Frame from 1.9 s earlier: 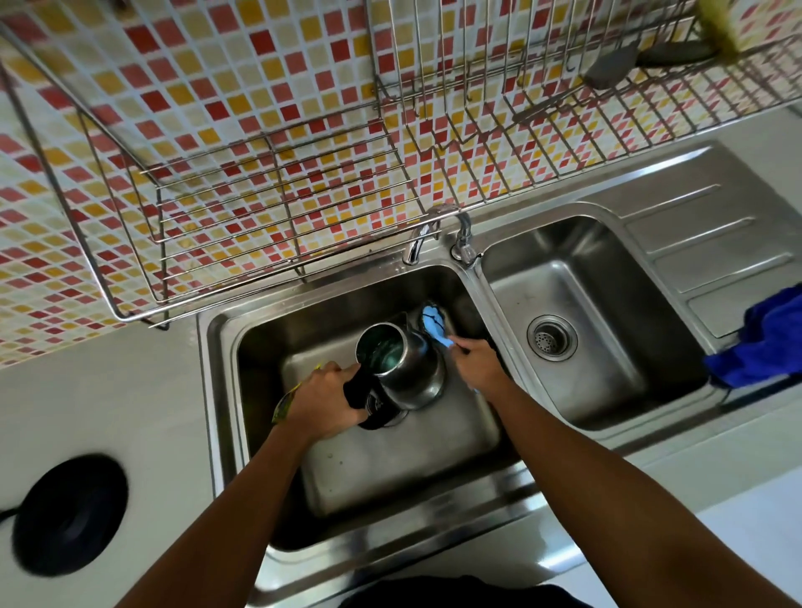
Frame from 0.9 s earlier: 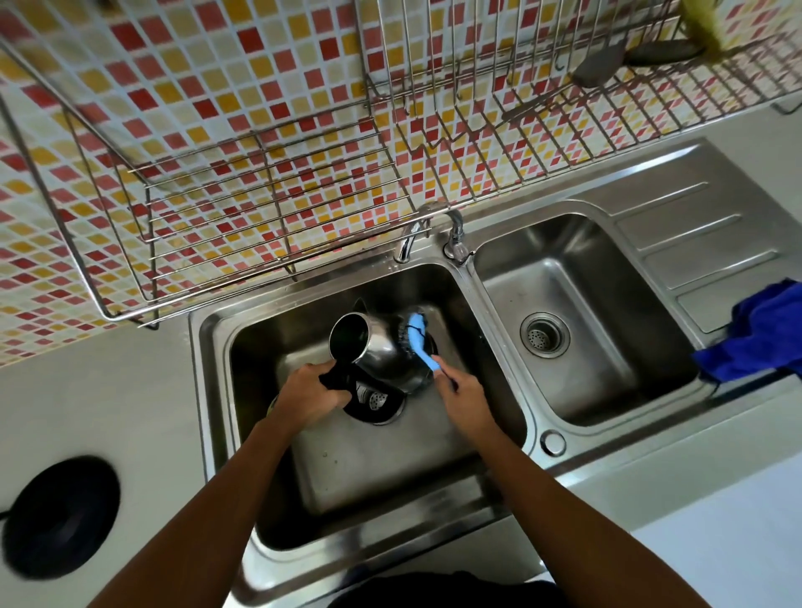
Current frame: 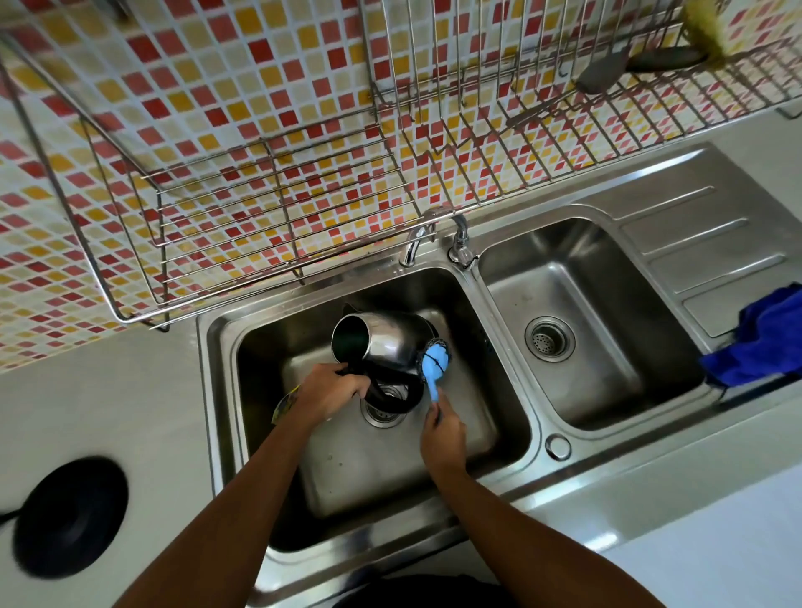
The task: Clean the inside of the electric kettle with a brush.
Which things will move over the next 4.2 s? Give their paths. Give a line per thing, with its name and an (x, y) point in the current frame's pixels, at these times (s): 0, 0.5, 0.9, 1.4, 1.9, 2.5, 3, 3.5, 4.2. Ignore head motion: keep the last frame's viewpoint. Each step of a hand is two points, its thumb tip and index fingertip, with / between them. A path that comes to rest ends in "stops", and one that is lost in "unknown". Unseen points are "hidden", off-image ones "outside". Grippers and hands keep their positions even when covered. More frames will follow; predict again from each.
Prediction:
stainless steel electric kettle: (386, 351) (382, 348) (375, 346) (377, 348) (385, 349) (391, 353) (400, 361) (407, 374) (416, 381)
blue dish brush: (434, 374) (415, 372) (394, 367) (409, 356) (438, 365) (403, 343) (449, 342) (443, 335) (424, 362)
left hand: (365, 394)/(359, 394) (366, 389)/(359, 387) (364, 387)/(356, 385) (364, 388)/(360, 388) (372, 395)/(367, 398) (376, 400)/(371, 396) (382, 406)/(376, 380) (380, 423)/(374, 375) (399, 420)/(383, 372)
right hand: (432, 404)/(438, 387) (420, 409)/(421, 388) (409, 404)/(409, 380) (418, 389)/(419, 370) (439, 388)/(439, 375) (429, 374)/(427, 357) (460, 363)/(458, 352) (455, 353)/(454, 341) (457, 379)/(444, 360)

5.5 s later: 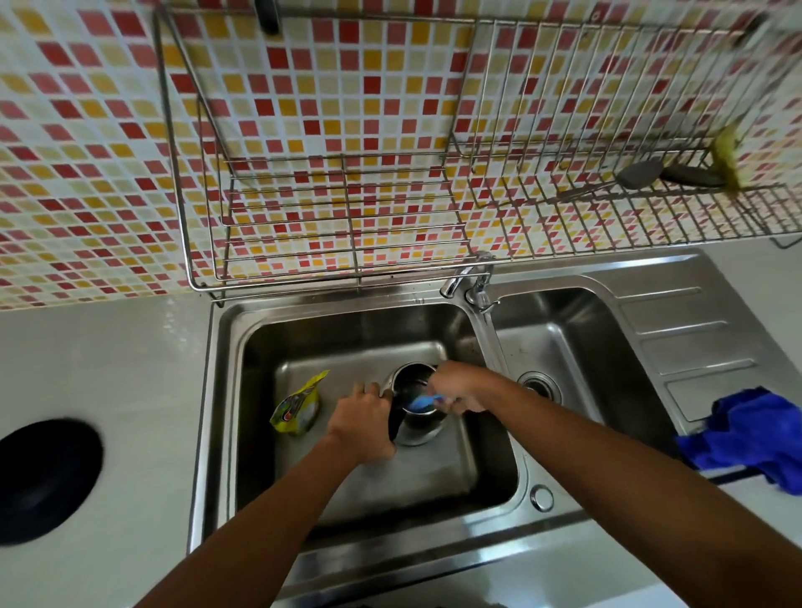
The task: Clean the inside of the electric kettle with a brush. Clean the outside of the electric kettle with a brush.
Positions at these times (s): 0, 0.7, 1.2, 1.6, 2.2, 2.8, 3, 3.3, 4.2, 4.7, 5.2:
stainless steel electric kettle: (415, 409) (412, 410) (408, 420) (411, 421) (391, 422) (388, 420) (378, 440) (344, 473) (287, 490) (291, 476) (304, 453)
blue dish brush: (424, 401) (434, 407) (462, 416) (462, 436) (466, 445) stops
left hand: (392, 441)/(383, 400) (395, 445)/(375, 412) (385, 462)/(370, 411) (397, 453)/(370, 401) (303, 466)/(311, 439) (358, 450)/(351, 437) (349, 444)/(344, 432) (334, 434)/(327, 422) (335, 418)/(315, 413) (357, 408)/(330, 400) (390, 403)/(361, 381)
right hand: (435, 391)/(431, 397) (453, 421)/(439, 416) (473, 443)/(465, 426) (469, 468)/(481, 449) (378, 474)/(383, 421) (386, 418)/(388, 395) (398, 403)/(394, 386) (411, 395)/(402, 383) (395, 407)/(389, 391) (409, 406)/(404, 394) (423, 417)/(417, 410)

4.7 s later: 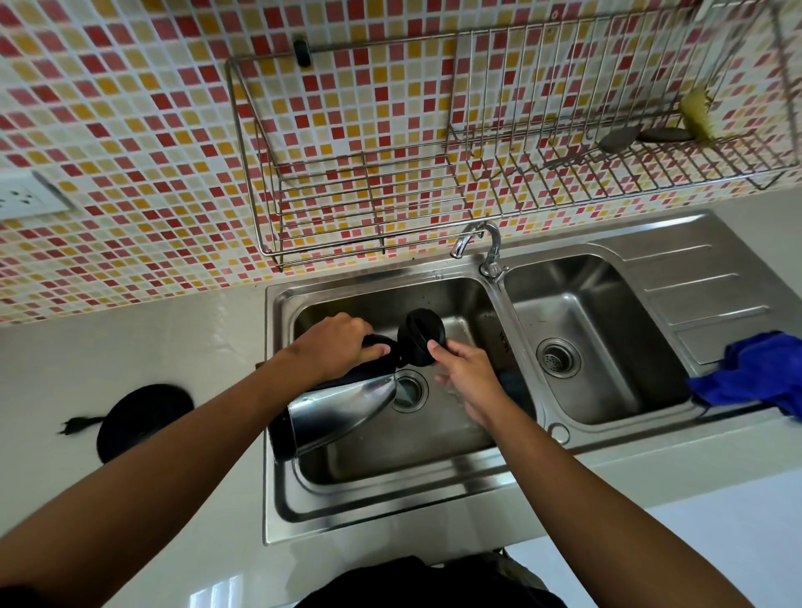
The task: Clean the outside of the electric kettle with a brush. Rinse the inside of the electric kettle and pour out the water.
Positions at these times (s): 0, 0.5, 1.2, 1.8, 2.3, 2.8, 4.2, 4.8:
stainless steel electric kettle: (341, 401) (350, 387) (394, 365) (436, 338) (441, 329) (441, 329) (455, 319) (481, 310)
left hand: (389, 345)/(367, 346) (415, 344)/(391, 331) (449, 323)/(425, 320) (426, 339)/(416, 338) (402, 358)/(400, 353) (446, 329)/(420, 346) (404, 341)/(409, 327) (425, 325)/(436, 306)
right hand: (430, 344)/(426, 338) (444, 356)/(439, 352) (480, 333)/(477, 330) (459, 312)/(462, 295) (439, 334)/(444, 319) (428, 367)/(431, 351) (508, 330)/(496, 327) (536, 320)/(524, 319)

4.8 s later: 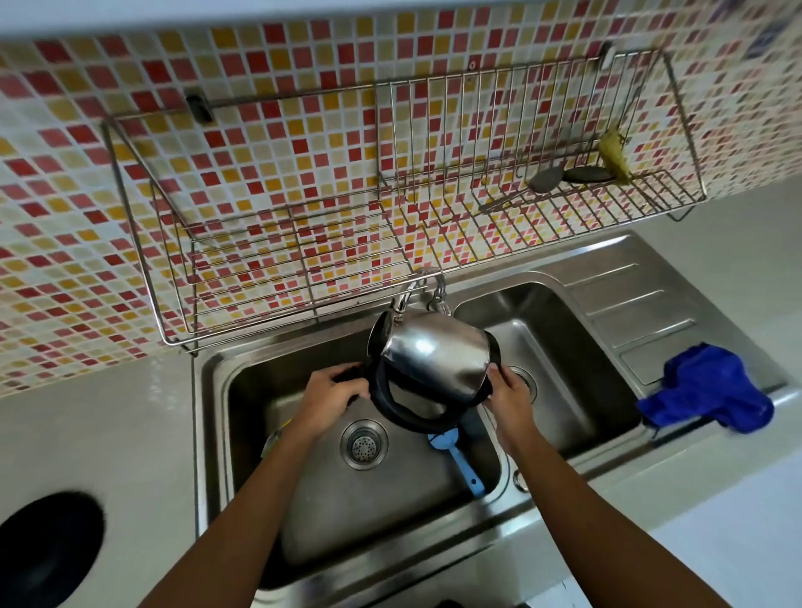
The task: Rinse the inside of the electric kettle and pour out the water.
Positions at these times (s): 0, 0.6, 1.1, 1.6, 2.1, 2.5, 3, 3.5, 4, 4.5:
stainless steel electric kettle: (431, 366) (390, 386) (387, 392) (400, 390) (401, 390) (402, 387) (399, 385) (391, 395) (402, 408) (390, 412)
left hand: (372, 395)/(382, 373) (355, 408)/(353, 389) (357, 406)/(353, 375) (373, 398)/(368, 373) (379, 389)/(364, 375) (379, 380)/(364, 369) (378, 377)/(362, 369) (371, 386)/(352, 379) (382, 398)/(362, 388) (371, 408)/(358, 390)
right hand: (489, 367)/(477, 366) (435, 405)/(420, 406) (430, 416)/(412, 418) (443, 416)/(432, 416) (439, 411)/(444, 408) (437, 412)/(444, 408) (437, 409)/(445, 407) (431, 422)/(433, 422) (441, 431)/(440, 430) (425, 440)/(419, 442)

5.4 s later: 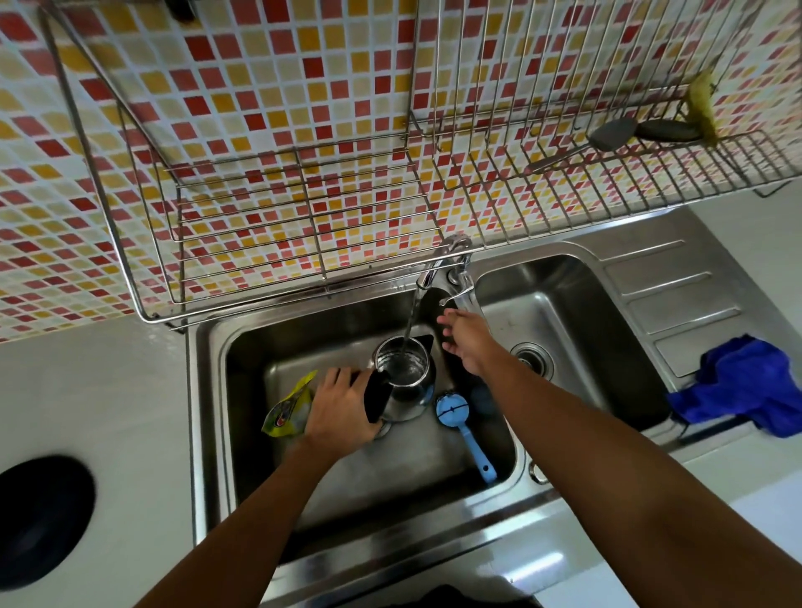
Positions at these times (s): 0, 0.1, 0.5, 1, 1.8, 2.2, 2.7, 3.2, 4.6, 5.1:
stainless steel electric kettle: (403, 379) (404, 381) (402, 382) (401, 385) (389, 387) (393, 393) (340, 471) (280, 472) (305, 440) (301, 449)
left hand: (382, 420)/(370, 386) (385, 427)/(370, 390) (384, 428)/(366, 391) (379, 399)/(356, 377) (352, 440)/(343, 414) (378, 424)/(367, 418) (347, 414)/(328, 414) (341, 401)/(302, 398) (408, 397)/(372, 369) (404, 416)/(365, 381)
right hand: (446, 322)/(442, 316) (442, 320)/(438, 315) (456, 301)/(452, 292) (444, 343)/(438, 320) (379, 401)/(386, 370) (399, 381)/(396, 361) (399, 379)/(395, 362) (387, 384)/(382, 369) (444, 401)/(436, 386) (443, 414)/(432, 403)

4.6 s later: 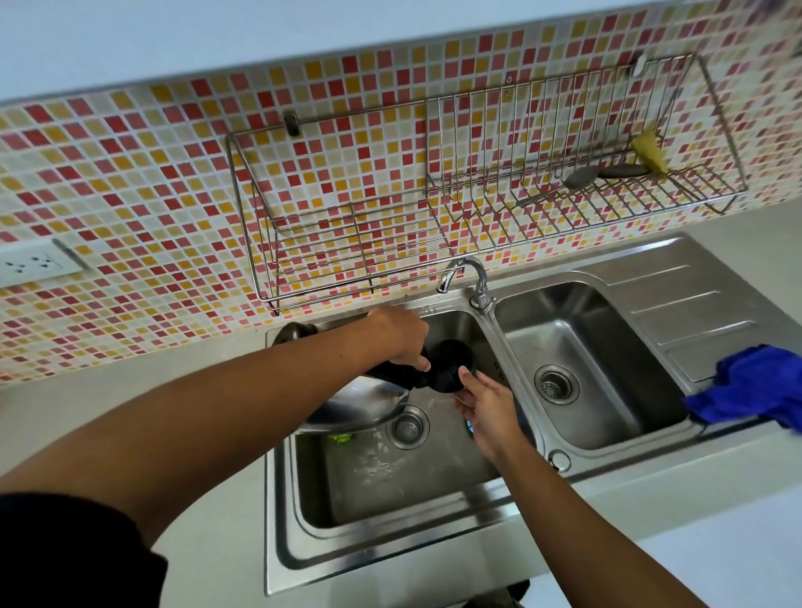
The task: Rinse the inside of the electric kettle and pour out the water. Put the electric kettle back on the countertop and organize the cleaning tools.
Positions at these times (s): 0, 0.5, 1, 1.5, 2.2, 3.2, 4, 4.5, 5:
stainless steel electric kettle: (353, 399) (354, 398) (377, 399) (393, 400) (195, 408) (147, 456) (118, 470) stops
blue dish brush: (470, 427) (470, 427) (470, 427) (470, 427) (470, 427) (470, 427) (470, 427) (479, 422) (460, 365)
yellow dish soap pouch: (341, 436) (341, 436) (341, 436) (341, 436) (341, 436) (341, 436) (341, 436) (345, 406) (372, 387)
left hand: (428, 363)/(401, 341) (425, 372)/(396, 348) (429, 341)/(390, 349) (370, 352)/(362, 364) (0, 428)/(39, 417) outside (248, 417)/(247, 401) (343, 412)/(335, 411) (349, 373)/(354, 372)
right hand: (459, 373)/(454, 366) (457, 379)/(450, 376) (485, 374)/(477, 372) (465, 361)/(442, 368) (110, 382)/(134, 377) (46, 439)/(83, 423) (301, 446)/(298, 437) (481, 447)/(491, 421) (475, 408)/(477, 374)

